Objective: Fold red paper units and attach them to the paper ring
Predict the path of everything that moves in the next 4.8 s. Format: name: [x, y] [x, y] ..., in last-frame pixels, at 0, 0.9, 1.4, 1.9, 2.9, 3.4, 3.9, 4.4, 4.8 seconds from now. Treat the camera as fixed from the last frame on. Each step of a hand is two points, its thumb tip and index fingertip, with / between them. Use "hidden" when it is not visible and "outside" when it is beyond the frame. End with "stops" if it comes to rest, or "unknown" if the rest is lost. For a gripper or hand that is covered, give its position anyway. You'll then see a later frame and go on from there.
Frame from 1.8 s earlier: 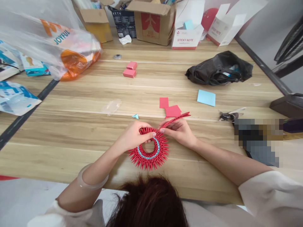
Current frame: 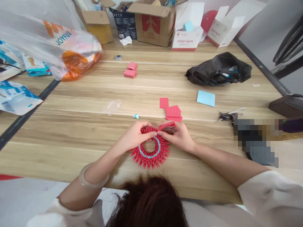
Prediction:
red and blue paper ring: [150, 148] [152, 140] [150, 142] [154, 137] [154, 139] [153, 143] [152, 145] [151, 146] [149, 148]
strip of stacked red paper units: [167, 125] [182, 107] [181, 107] [184, 107] [183, 107] [182, 111] [177, 112] [175, 112] [172, 114]
left hand: [158, 133]/[156, 132] [155, 127]/[158, 123] [156, 128]/[155, 127] [155, 123]/[155, 121] [156, 125]/[156, 125] [159, 131]/[157, 129] [158, 132]/[158, 131] [158, 133]/[156, 133] [157, 135]/[154, 137]
right hand: [158, 134]/[158, 130] [167, 117]/[168, 115] [167, 117]/[167, 116] [169, 115]/[170, 114] [168, 116]/[169, 115] [167, 119]/[167, 113] [164, 122]/[162, 116] [163, 125]/[161, 118] [161, 128]/[160, 123]

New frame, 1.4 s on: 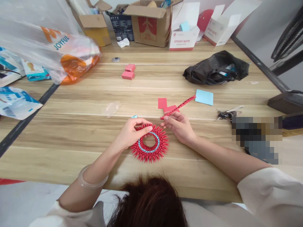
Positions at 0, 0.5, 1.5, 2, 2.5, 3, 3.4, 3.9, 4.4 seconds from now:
red and blue paper ring: [149, 143] [153, 137] [152, 140] [151, 144] [151, 146] [150, 147] [148, 149] stops
strip of stacked red paper units: [178, 107] [182, 107] [181, 107] [180, 111] [174, 112] [173, 112] [170, 115] [167, 119] [167, 125]
left hand: [154, 129]/[153, 127] [153, 124]/[153, 122] [154, 126]/[154, 126] [157, 131]/[155, 130] [157, 132]/[156, 132] [156, 134]/[155, 133] [156, 136]/[153, 138] [157, 136]/[154, 138] [158, 135]/[155, 136]
right hand: [165, 118]/[165, 116] [167, 116]/[168, 115] [166, 117]/[167, 115] [165, 119]/[165, 114] [162, 122]/[160, 117] [161, 125]/[159, 119] [159, 128]/[158, 123] [157, 133]/[156, 128] [158, 135]/[155, 126]

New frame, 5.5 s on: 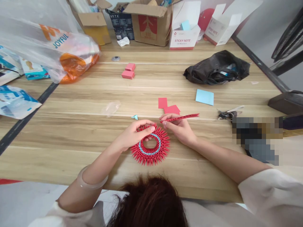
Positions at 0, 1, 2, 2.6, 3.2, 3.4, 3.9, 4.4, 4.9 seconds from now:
strip of stacked red paper units: [180, 118] [173, 115] [171, 117] [171, 118] [168, 118] [168, 117] [165, 120] [165, 124] [164, 124]
left hand: [156, 129]/[157, 127] [156, 132]/[154, 134] [157, 133]/[154, 136] [156, 133]/[153, 138] [156, 138]/[154, 136] [155, 137]/[154, 136] [156, 135]/[154, 134] [157, 133]/[156, 132] [157, 134]/[158, 134]
right hand: [162, 123]/[162, 121] [161, 129]/[164, 123] [160, 127]/[158, 128] [161, 128]/[159, 129] [158, 129]/[158, 129] [158, 130]/[158, 128] [157, 132]/[157, 127] [158, 132]/[157, 129] [158, 133]/[156, 130]

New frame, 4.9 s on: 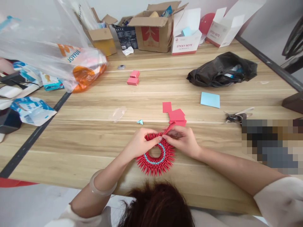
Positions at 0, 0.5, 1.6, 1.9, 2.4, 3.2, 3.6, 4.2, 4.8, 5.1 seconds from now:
strip of stacked red paper units: [169, 128] [171, 121] [180, 117] [179, 118] [179, 117] [175, 118] [171, 120] stops
left hand: [163, 139]/[164, 138] [162, 139]/[161, 143] [159, 130]/[156, 132] [159, 132]/[156, 133] [160, 131]/[159, 133] [162, 136]/[159, 137] [162, 139]/[160, 140] stops
right hand: [164, 137]/[162, 135] [164, 135]/[165, 132] [168, 127]/[168, 123] [167, 128]/[166, 123] [167, 128]/[167, 123] [165, 132]/[166, 126] [164, 135]/[163, 129] stops

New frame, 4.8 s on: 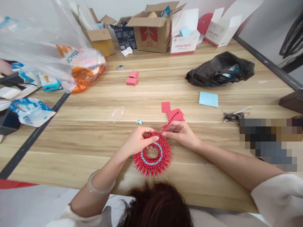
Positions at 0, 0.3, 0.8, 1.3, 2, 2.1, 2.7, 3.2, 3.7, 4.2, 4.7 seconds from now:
red and blue paper ring: [152, 154] [152, 153] [153, 153] [154, 153] [155, 153] [154, 153] [154, 153] [155, 149] [154, 151] [159, 148] [157, 151]
strip of stacked red paper units: [170, 121] [170, 119] [171, 120] [168, 123] [167, 123] [167, 123] [174, 116] [177, 116] [173, 116] stops
left hand: [160, 138]/[158, 141] [160, 137]/[157, 140] [161, 137]/[157, 140] [160, 137]/[159, 138] [162, 137]/[160, 138] [162, 137]/[160, 139] [161, 137]/[159, 138] [158, 129]/[157, 133] [158, 132]/[157, 136] [156, 128]/[158, 132] [160, 133]/[158, 137]
right hand: [163, 136]/[161, 129] [163, 135]/[161, 128] [163, 135]/[162, 128] [161, 138]/[160, 132] [161, 136]/[158, 132] [161, 136]/[159, 133] [164, 128]/[164, 123] [167, 128]/[166, 120] [165, 127]/[163, 123] [167, 126]/[166, 123] [165, 128]/[165, 124]

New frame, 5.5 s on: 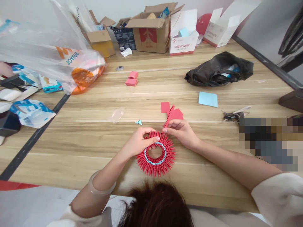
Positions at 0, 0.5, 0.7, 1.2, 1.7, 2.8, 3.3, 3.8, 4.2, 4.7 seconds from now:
strip of stacked red paper units: [169, 117] [168, 120] [169, 119] [167, 122] [167, 126] [167, 125] [167, 130] [168, 122] [167, 126] [167, 129]
right hand: [163, 132]/[165, 130] [163, 133]/[163, 130] [163, 133]/[162, 129] [161, 136]/[161, 133] [161, 137]/[160, 136] [161, 137]/[160, 136] [161, 139]/[160, 137] [162, 136]/[162, 134] [161, 138]/[162, 137] [161, 138]/[160, 138]

